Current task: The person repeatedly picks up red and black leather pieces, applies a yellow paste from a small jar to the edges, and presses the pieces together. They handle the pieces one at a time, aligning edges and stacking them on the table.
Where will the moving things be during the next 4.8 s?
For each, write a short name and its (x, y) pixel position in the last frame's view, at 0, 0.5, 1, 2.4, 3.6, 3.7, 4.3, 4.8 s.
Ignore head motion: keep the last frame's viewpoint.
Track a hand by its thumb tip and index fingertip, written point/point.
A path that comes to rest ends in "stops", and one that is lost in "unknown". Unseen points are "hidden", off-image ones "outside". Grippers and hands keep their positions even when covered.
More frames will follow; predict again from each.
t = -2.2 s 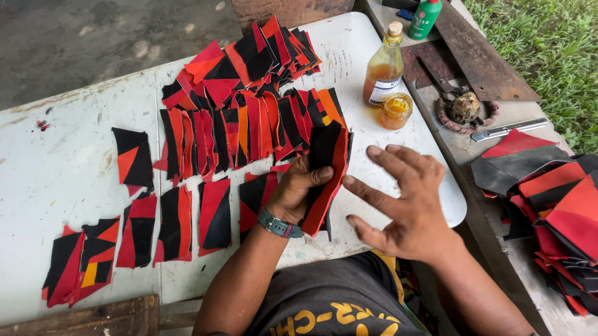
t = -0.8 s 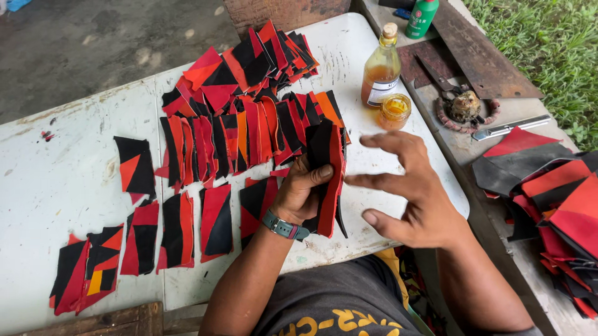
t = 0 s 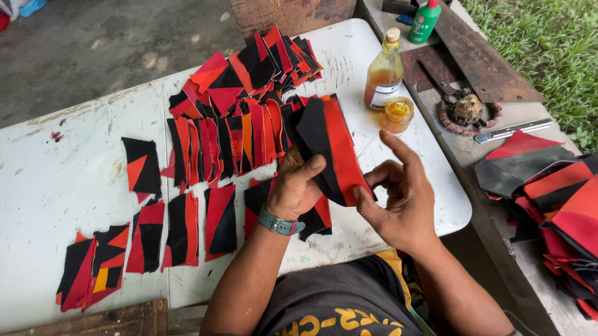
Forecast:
black leather stack with orange stripe: (330, 151) (330, 150) (323, 145) (308, 134) (332, 161) (333, 162) (338, 175) (340, 179)
left hand: (326, 160)/(331, 133) (329, 169)/(337, 151) (323, 168)/(331, 152) (320, 165)/(319, 147) (329, 199)/(337, 172) (330, 201)/(338, 171) (332, 214)/(341, 177) (341, 213)/(332, 163)
right hand: (353, 194)/(382, 136) (358, 220)/(353, 171) (359, 238)/(353, 197) (345, 190)/(372, 140) (361, 219)/(355, 170) (369, 244)/(352, 194) (372, 198)/(367, 143) (376, 142)/(431, 75)

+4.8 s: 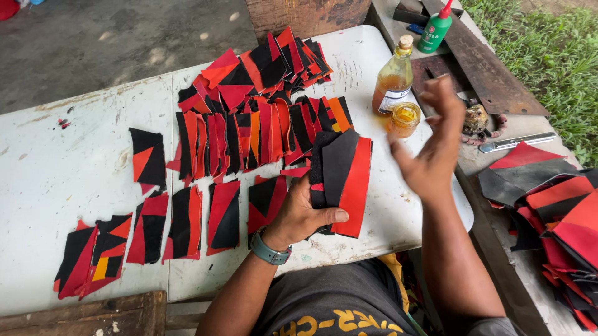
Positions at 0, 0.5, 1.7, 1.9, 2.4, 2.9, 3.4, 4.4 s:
black leather stack with orange stripe: (344, 180) (127, 127) (116, 171) stops
black leather stack with crimson strip: (269, 62) (269, 62) (269, 62) (269, 62) (269, 62) (271, 46) (255, 31) (382, 169)
left hand: (346, 212)/(339, 163) (133, 141)/(117, 120) (91, 152)/(72, 146) (120, 113)/(102, 107) (204, 81)/(193, 73) (285, 49)/(271, 45) (253, 31)/(253, 38) (385, 169)/(391, 166)
right hand: (383, 144)/(441, 82) (391, 188)/(412, 141) (448, 114)/(498, 51) (438, 110)/(472, 74) (450, 116)/(465, 88) (426, 99)/(484, 62) (448, 97)/(512, 61) (430, 131)/(433, 92)

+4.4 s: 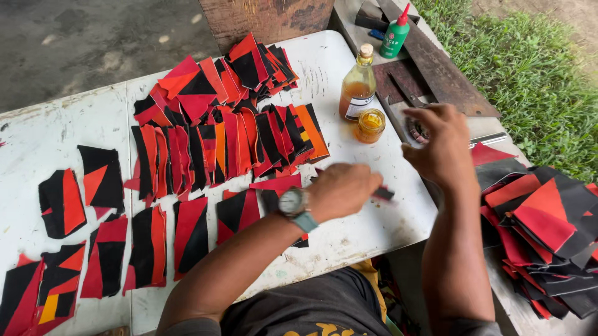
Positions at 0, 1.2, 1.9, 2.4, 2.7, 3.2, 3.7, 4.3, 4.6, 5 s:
black leather stack with crimson strip: (360, 187) (316, 192) (312, 195) (311, 197) (312, 192) (305, 180) (301, 179) (298, 179) (299, 182) (291, 173)
left hand: (364, 190)/(370, 186) (317, 165)/(325, 154) (312, 173)/(320, 156) (311, 175)/(320, 162) (308, 170)/(314, 159) (303, 164)/(310, 155) (307, 182)/(317, 171) (304, 186)/(313, 176) (305, 190)/(313, 180) (301, 177)/(308, 167)
right hand: (406, 148)/(407, 109) (366, 196)/(358, 154) (355, 218)/(340, 182) (347, 228)/(338, 178) (349, 247)/(328, 193) (336, 237)/(345, 188) (341, 240)/(357, 180) (361, 241)/(329, 212) (341, 230)/(331, 185) (333, 255)/(331, 207)

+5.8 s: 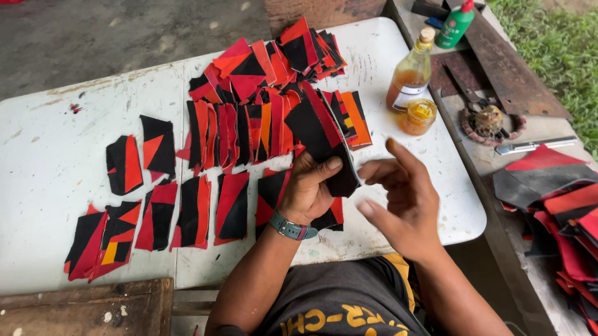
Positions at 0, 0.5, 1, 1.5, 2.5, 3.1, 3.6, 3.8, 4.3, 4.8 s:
black leather stack with crimson strip: (322, 138) (323, 144) (308, 143) (309, 145) (317, 144) (317, 143) (315, 127) (304, 123) (329, 125) (344, 127)
left hand: (338, 160)/(346, 152) (332, 169)/(341, 154) (324, 166)/(322, 146) (324, 166)/(325, 149) (327, 170)/(332, 146) (326, 174)/(333, 154) (336, 149)/(328, 133) (320, 141)/(310, 126) (336, 151)/(341, 124) (348, 152)/(354, 132)
right hand: (367, 199)/(387, 142) (370, 204)/(364, 158) (355, 193)/(379, 161) (352, 190)/(365, 166) (375, 210)/(350, 175) (371, 229)/(346, 204) (354, 214)/(358, 158) (362, 208)/(382, 160) (423, 131)/(426, 121) (420, 125)/(423, 108)

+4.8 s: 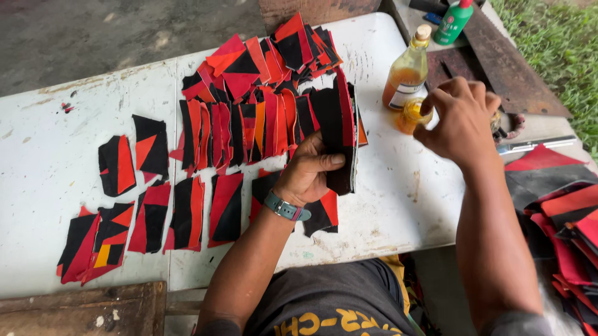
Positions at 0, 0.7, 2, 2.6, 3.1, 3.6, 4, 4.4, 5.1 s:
black leather stack with crimson strip: (336, 131) (341, 142) (339, 152) (304, 149) (47, 163) (67, 162) (76, 168) (82, 172) (82, 172)
red and black patchwork leather stack: (293, 42) (293, 42) (293, 42) (293, 42) (293, 42) (293, 42) (293, 42) (293, 42) (297, 25)
left hand: (341, 157)/(347, 135) (342, 169)/(349, 146) (338, 183)/(347, 155) (303, 170)/(306, 148) (43, 172)/(29, 165) (58, 169)/(49, 165) (84, 122)/(60, 112) (252, 48)/(242, 44) (321, 29)/(301, 24)
right hand: (415, 128)/(419, 109) (371, 202)/(364, 163) (369, 215)/(364, 173) (400, 191)/(415, 145) (367, 185)/(389, 144) (328, 178)/(342, 135) (349, 172)/(363, 125) (375, 162)/(395, 117) (385, 157)/(403, 120)

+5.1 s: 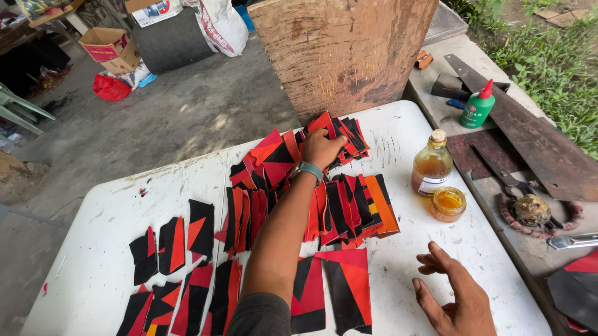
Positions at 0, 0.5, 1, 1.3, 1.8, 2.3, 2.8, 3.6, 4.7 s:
red and black patchwork leather stack: (324, 130) (317, 130) (326, 191) (366, 271) (441, 313) (389, 284) (374, 264) (361, 239) (420, 269)
left hand: (343, 139)/(326, 134) (323, 144)/(322, 144) (292, 192)/(296, 185) (317, 285)/(318, 251) (418, 321)/(427, 317) (390, 289)/(397, 267) (369, 265)/(365, 250) (351, 260)/(358, 258) (407, 295)/(405, 287)
right hand: (415, 285)/(432, 243) (417, 290)/(434, 243) (404, 289)/(443, 241) (372, 306)/(412, 237) (478, 277)/(503, 240) (423, 244)/(435, 223) (444, 270)/(455, 244) (404, 311)/(438, 274) (540, 335)/outside

